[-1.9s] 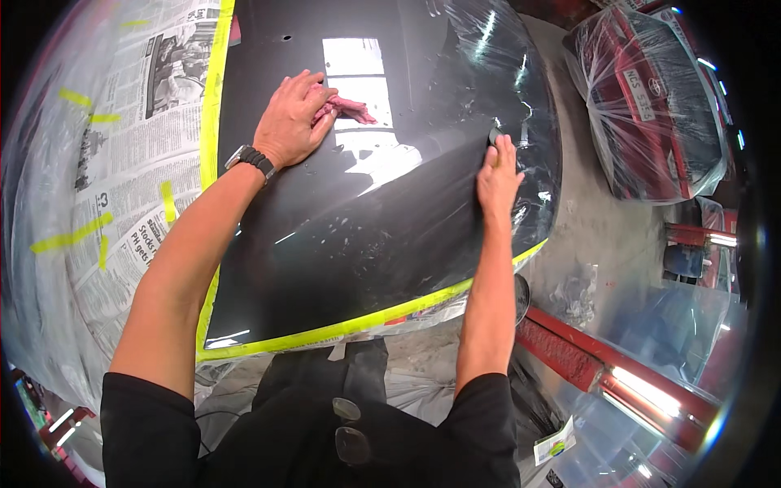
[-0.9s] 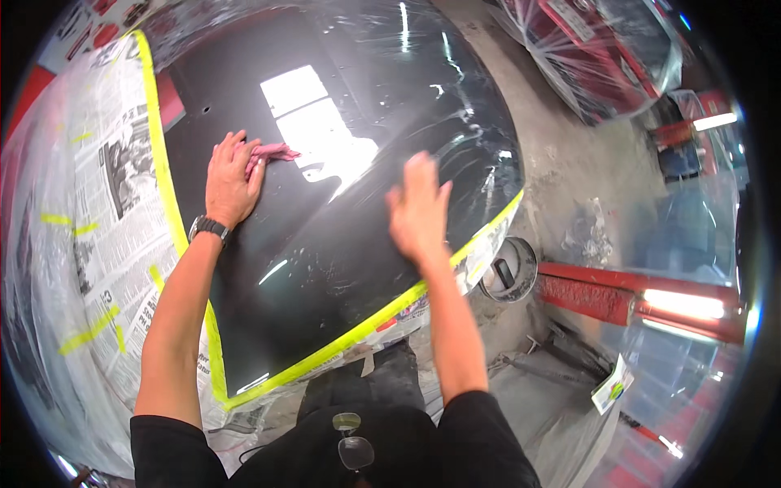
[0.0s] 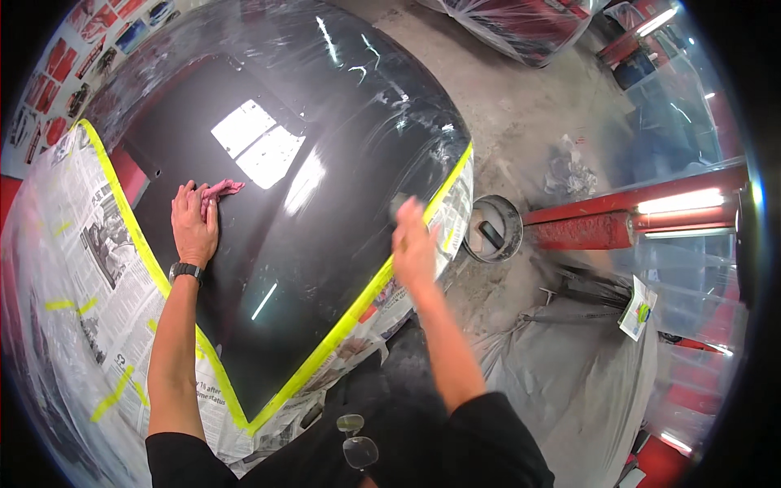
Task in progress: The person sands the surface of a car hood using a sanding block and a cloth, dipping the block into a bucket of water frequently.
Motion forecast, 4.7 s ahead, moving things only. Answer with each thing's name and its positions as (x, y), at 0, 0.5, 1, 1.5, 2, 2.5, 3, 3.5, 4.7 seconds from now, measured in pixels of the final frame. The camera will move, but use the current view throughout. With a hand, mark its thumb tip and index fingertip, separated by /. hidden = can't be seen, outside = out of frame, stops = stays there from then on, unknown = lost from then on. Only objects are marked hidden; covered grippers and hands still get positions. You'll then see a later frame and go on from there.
grey sanding block: (402, 210) (392, 239) (380, 173) (363, 138) (311, 217) (487, 247) (471, 233) hidden (388, 104)
pink cloth: (220, 190) (211, 202) (246, 190) (244, 161) (248, 149) (214, 161) (151, 169) hidden (260, 140)
left hand: (209, 201)/(203, 186) (201, 213)/(196, 195) (246, 203)/(230, 184) (236, 168)/(229, 147) (239, 155)/(230, 140) (207, 160)/(209, 154) (155, 171)/(149, 160) (160, 175)/(159, 169) (253, 146)/(242, 131)
right hand: (397, 230)/(406, 205) (392, 267)/(390, 234) (385, 204)/(380, 165) (362, 158)/(357, 126) (314, 250)/(313, 206) (494, 243)/(491, 248) (464, 228)/(481, 232) (474, 255)/(472, 259) (383, 119)/(385, 94)

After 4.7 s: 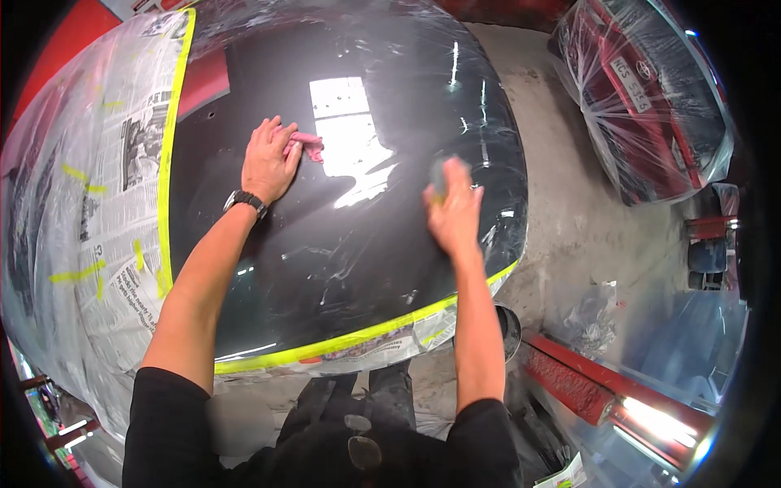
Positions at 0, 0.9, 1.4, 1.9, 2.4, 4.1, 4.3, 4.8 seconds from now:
grey sanding block: (443, 177) (466, 184) (440, 195) (402, 204) (304, 229) (315, 261) (409, 240) (442, 246)
right hand: (429, 190)/(446, 164) (446, 195)/(467, 177) (420, 215)/(440, 193) (370, 222)/(391, 194) (289, 259)/(300, 223) (363, 246)/(384, 220) (395, 263)/(411, 238) (422, 261)/(443, 242)

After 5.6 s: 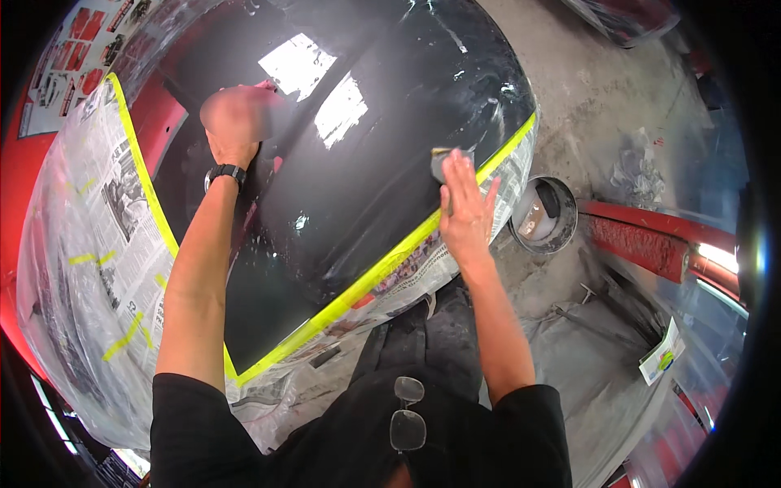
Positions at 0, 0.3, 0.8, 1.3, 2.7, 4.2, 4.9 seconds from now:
grey sanding block: (448, 165) (388, 225) (468, 162) (456, 178) (486, 132) (500, 115) (515, 94)
pink cloth: (256, 93) (255, 97) (258, 96) (262, 94) (245, 107) (241, 116) (247, 113)
right hand: (441, 193)/(447, 159) (404, 247)/(391, 218) (464, 190)/(469, 159) (448, 205)/(456, 171) (479, 152)/(486, 131) (483, 131)/(501, 111) (509, 110)/(514, 92)

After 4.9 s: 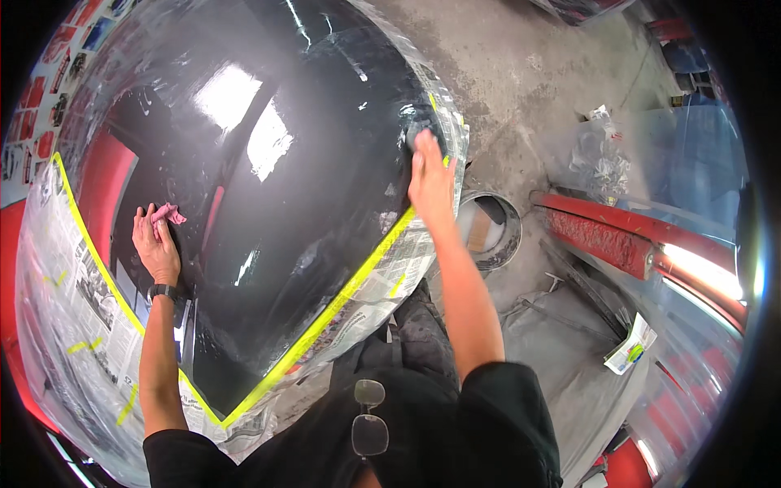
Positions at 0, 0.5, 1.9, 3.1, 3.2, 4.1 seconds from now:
grey sanding block: (420, 138) (410, 99) (339, 145) (370, 68) (325, 121) (295, 122)
pink cloth: (167, 215) (169, 214) (164, 228) (169, 220) (165, 230) (165, 233)
left hand: (159, 221)/(151, 205) (162, 219)/(154, 204) (157, 233)/(148, 218) (164, 224)/(154, 208) (158, 235)/(148, 220) (159, 239)/(148, 222)
right hand: (412, 160)/(419, 134) (395, 110)/(411, 92) (326, 183)/(338, 139) (353, 82)/(372, 60) (306, 157)/(318, 115) (285, 161)/(288, 122)

